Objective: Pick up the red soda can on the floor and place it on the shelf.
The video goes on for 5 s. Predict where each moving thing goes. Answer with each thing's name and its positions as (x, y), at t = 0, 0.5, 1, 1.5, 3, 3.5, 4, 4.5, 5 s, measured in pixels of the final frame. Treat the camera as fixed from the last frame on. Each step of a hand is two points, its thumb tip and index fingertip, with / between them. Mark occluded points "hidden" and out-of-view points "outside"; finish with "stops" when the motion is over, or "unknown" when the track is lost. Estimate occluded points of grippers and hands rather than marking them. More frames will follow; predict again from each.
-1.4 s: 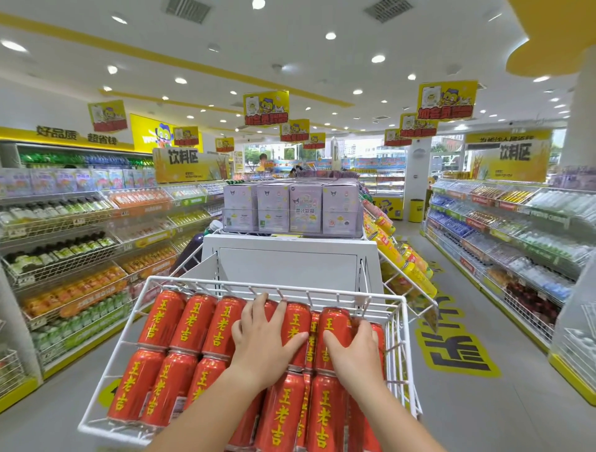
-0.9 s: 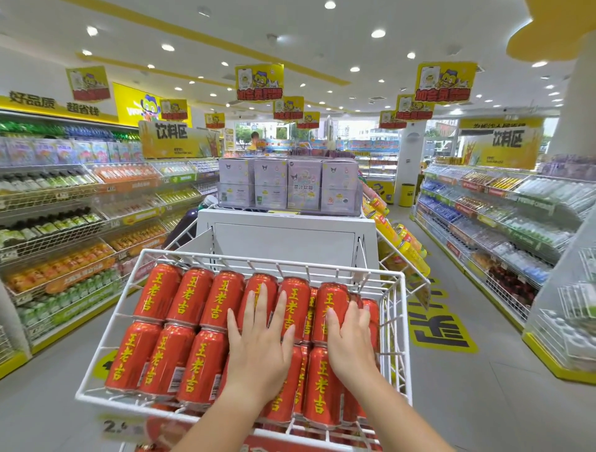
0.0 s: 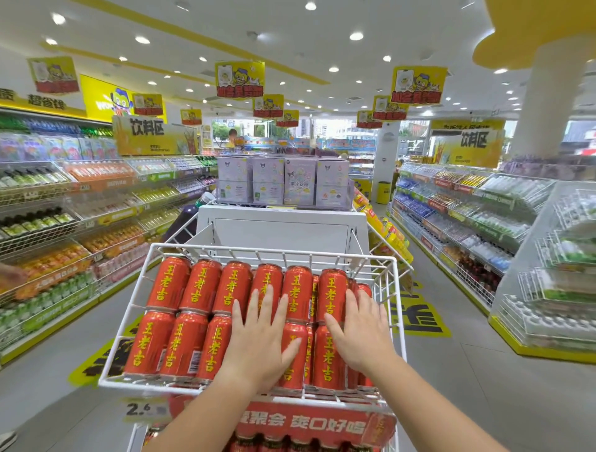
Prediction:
left hand: (299, 337)/(279, 303) (279, 447)/(266, 372) outside outside outside outside outside outside outside
right hand: (329, 310)/(349, 285) (310, 415)/(333, 360) outside outside outside outside outside outside outside

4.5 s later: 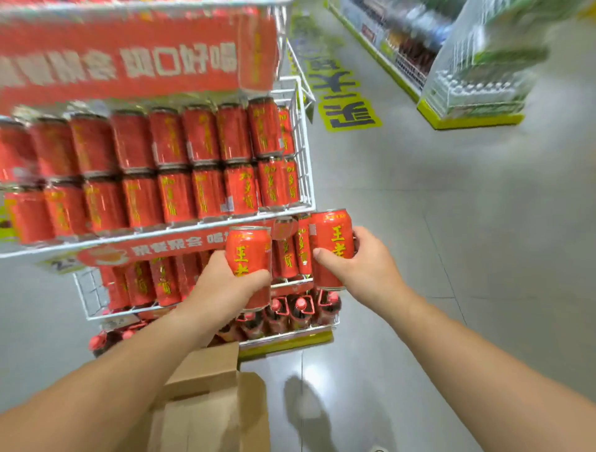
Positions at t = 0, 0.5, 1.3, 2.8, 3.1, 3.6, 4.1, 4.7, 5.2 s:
red soda can: (249, 266) (77, 33) outside outside outside outside outside outside outside
red soda can: (332, 248) outside outside outside outside outside stops
left hand: (268, 278)/(258, 271) outside outside outside outside outside outside outside outside
right hand: (314, 250)/(331, 243) outside outside (245, 6)/outside outside outside (211, 16)/(251, 11) (229, 6)/outside (232, 4)/outside

